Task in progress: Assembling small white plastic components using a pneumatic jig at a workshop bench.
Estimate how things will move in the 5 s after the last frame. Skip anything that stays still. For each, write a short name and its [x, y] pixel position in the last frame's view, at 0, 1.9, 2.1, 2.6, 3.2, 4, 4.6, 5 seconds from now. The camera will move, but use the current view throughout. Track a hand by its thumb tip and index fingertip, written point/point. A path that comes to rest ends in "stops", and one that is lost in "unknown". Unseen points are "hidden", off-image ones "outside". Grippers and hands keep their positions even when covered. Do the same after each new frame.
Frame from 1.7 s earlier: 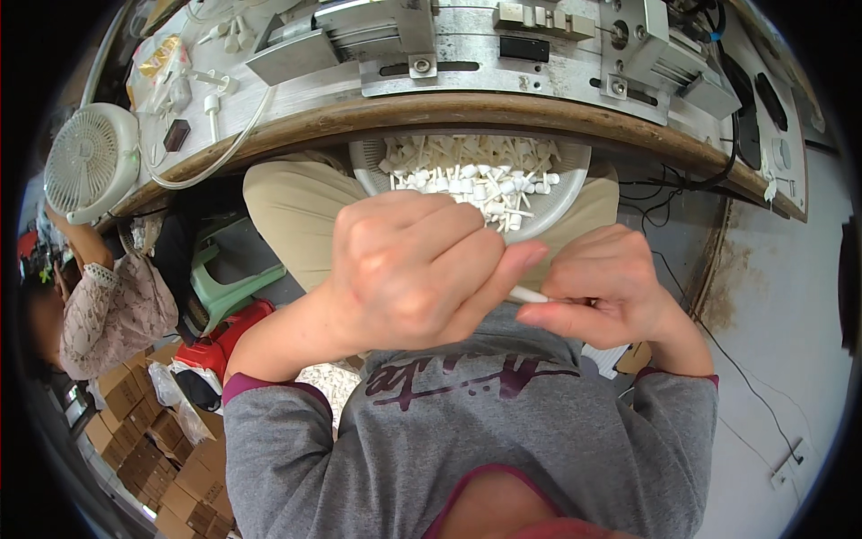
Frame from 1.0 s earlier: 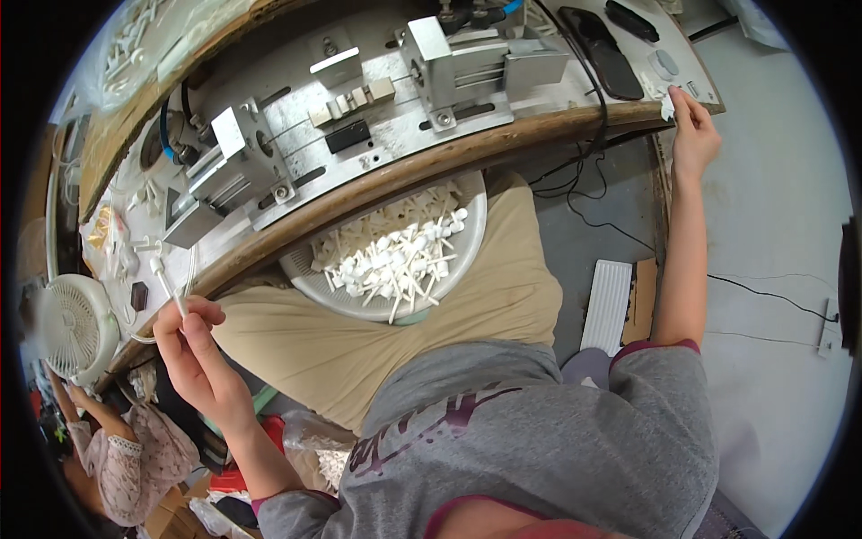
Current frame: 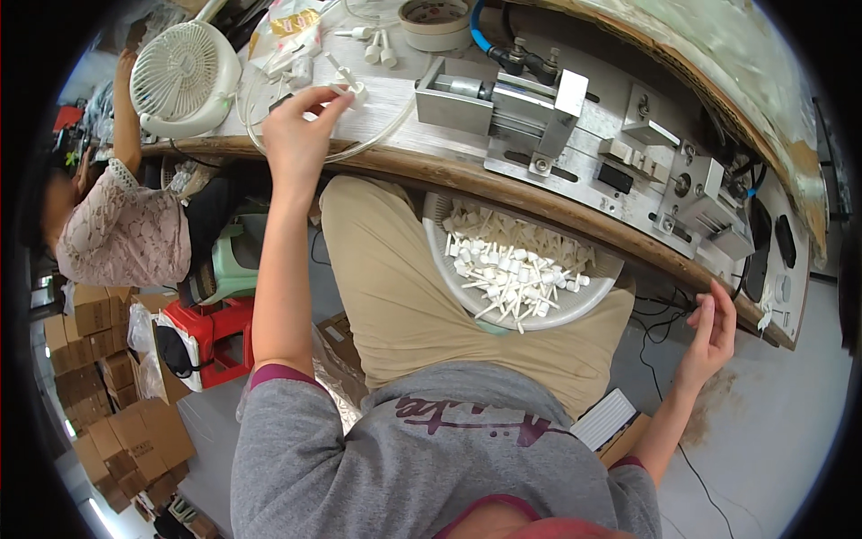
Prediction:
white plastic applicator cap: hidden [665, 36] [634, 166] [624, 149] [637, 187] hidden hidden hidden
white plastic applicator cap: hidden hidden [776, 181] [713, 263] [665, 223] [639, 158] hidden hidden
white plastic applicator cap: hidden hidden [760, 201] [685, 291] [650, 278] [691, 230] [621, 96] [600, 185]
left hand: [345, 99]/[337, 95] [651, 10]/outside [610, 216]/[643, 186] [596, 212]/[610, 189] [622, 264]/[650, 229] [641, 254]/[682, 218] [611, 165]/[650, 120] [575, 230]/[604, 206]

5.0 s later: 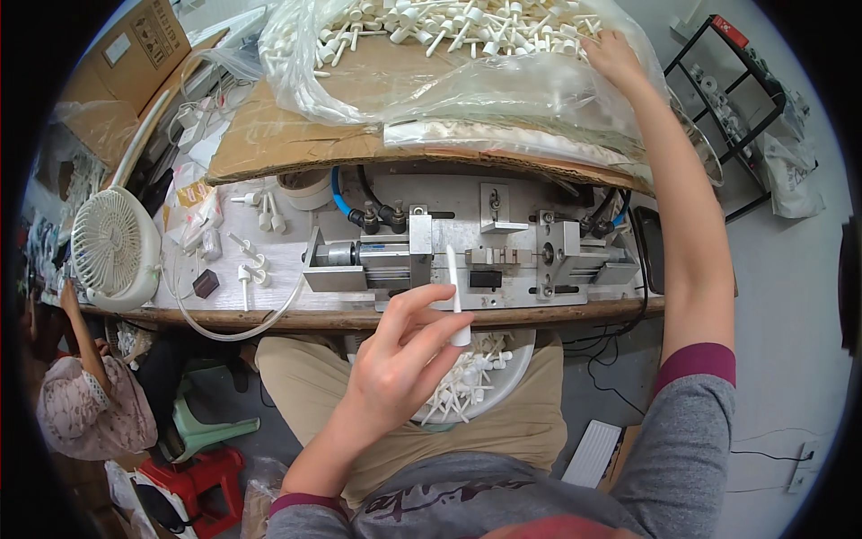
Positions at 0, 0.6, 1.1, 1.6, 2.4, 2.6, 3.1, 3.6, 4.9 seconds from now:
white plastic applicator cap: [457, 299] [454, 308] [467, 276] [475, 245] [473, 244] [473, 244] [474, 243] hidden hidden
white plastic applicator cap: hidden hidden hidden hidden hidden hidden [544, 106] [511, 275] [477, 253]
left hand: [451, 342]/[463, 317] [446, 350]/[455, 328] [470, 315]/[475, 289] [477, 308]/[480, 286] [478, 308]/[477, 289] [477, 308]/[477, 288] [478, 311]/[480, 289] [496, 315]/[500, 267] [483, 313]/[483, 277]
right hand: [582, 40]/[598, 27] [516, 60]/[546, 26] [479, 77]/[473, 49] [545, 125]/[546, 99] [544, 119]/[541, 100] [543, 123]/[546, 108] [563, 115]/[561, 104] [556, 211]/[540, 194] [591, 126]/[590, 96]

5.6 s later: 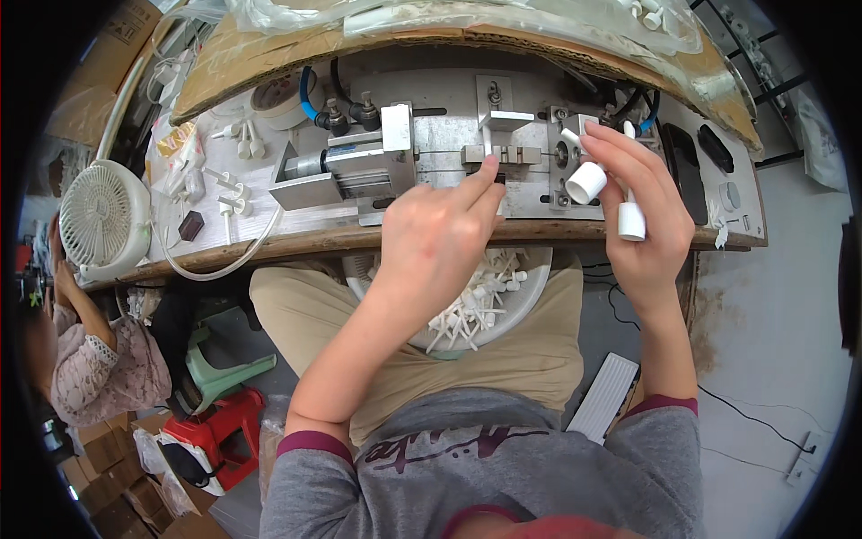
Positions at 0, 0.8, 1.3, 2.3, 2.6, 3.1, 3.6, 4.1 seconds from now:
white plastic applicator cap: [488, 146] [495, 188] [449, 230] [507, 214] [508, 219] [420, 245] [418, 260] [416, 274]
white plastic applicator cap: [583, 172] [598, 223] [554, 233] [489, 146] [489, 144] hidden hidden hidden
white plastic applicator cap: [630, 199] [615, 256] [588, 258] [613, 214] [560, 188] [485, 172] [490, 199] hidden
left hand: [491, 218]/[497, 192] [479, 230]/[502, 203] [499, 254]/[482, 186] [482, 223]/[487, 202] [482, 224]/[491, 196] [422, 244]/[435, 258] [419, 257]/[443, 224] [411, 275]/[424, 265]
right hand: [602, 174]/[589, 135] [574, 209]/[570, 183] [549, 236]/[557, 214] [564, 249]/[621, 206] [543, 230]/[564, 201] [491, 218]/[505, 210] [577, 1]/outside [627, 114]/[623, 91]

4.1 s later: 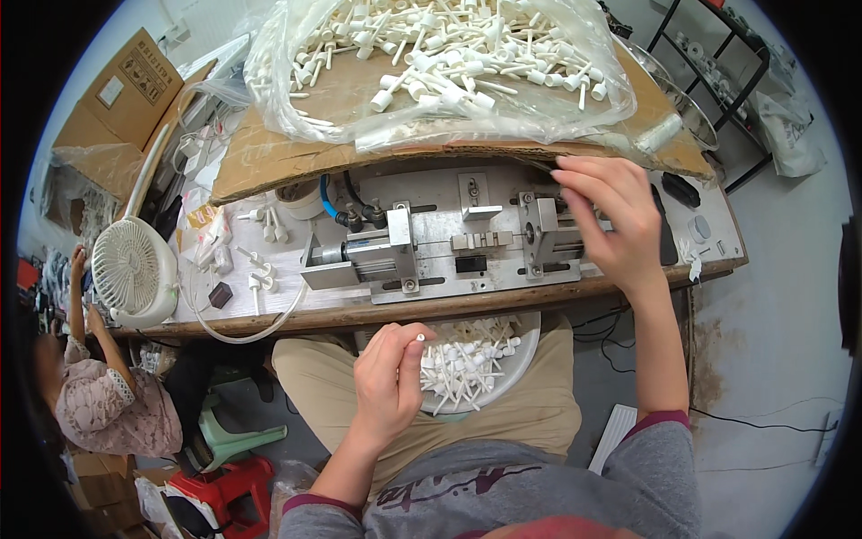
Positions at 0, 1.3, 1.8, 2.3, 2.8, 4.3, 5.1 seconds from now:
white plastic applicator cap: [420, 338] [411, 350] [402, 356] [440, 325] [463, 320] [471, 226] [472, 244]
bunch of white applicator caps: hidden hidden hidden hidden hidden [464, 58] [501, 120]
left hand: [416, 340]/[426, 331] [430, 350]/[428, 311] [421, 359]/[418, 319] [420, 313]/[433, 321] [451, 283]/[435, 321] [481, 285]/[482, 260] [470, 304]/[476, 277]
right hand: [574, 190]/[568, 173] [564, 56]/[570, 54] [566, 65]/[567, 65] [511, 171]/[497, 170] [480, 326]/[473, 310] [477, 86]/[491, 70] [519, 63]/[529, 58]

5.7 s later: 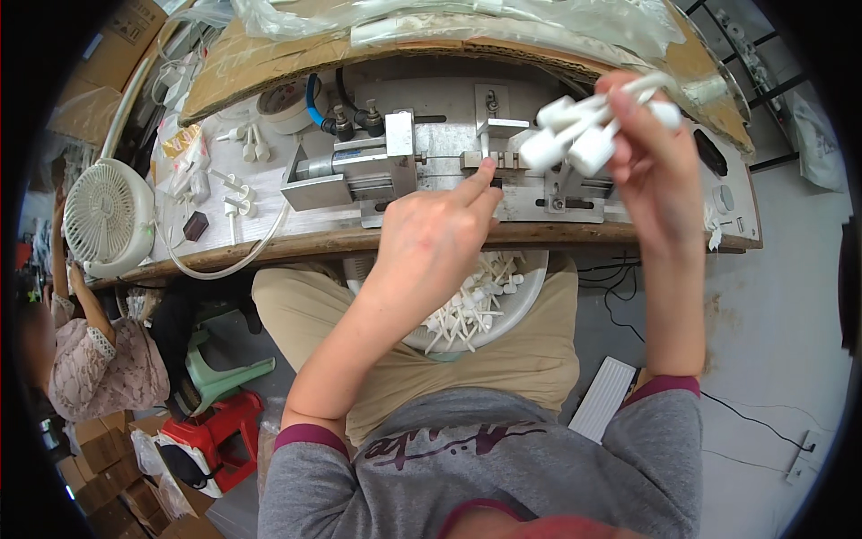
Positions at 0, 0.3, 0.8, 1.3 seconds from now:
white plastic applicator cap: [485, 148] [500, 178] hidden hidden
bunch of white applicator caps: [587, 127] [575, 191] [598, 182] [579, 222]
white plastic applicator cap: hidden [524, 242] [487, 166] [488, 169]
left hand: [490, 225]/[493, 187] [520, 268]/[538, 216] [488, 234]/[494, 209] [531, 262]/[548, 212]
right hand: [621, 97]/[594, 90] [577, 167]/[555, 157] [617, 160]/[599, 146] [586, 194]/[570, 194]

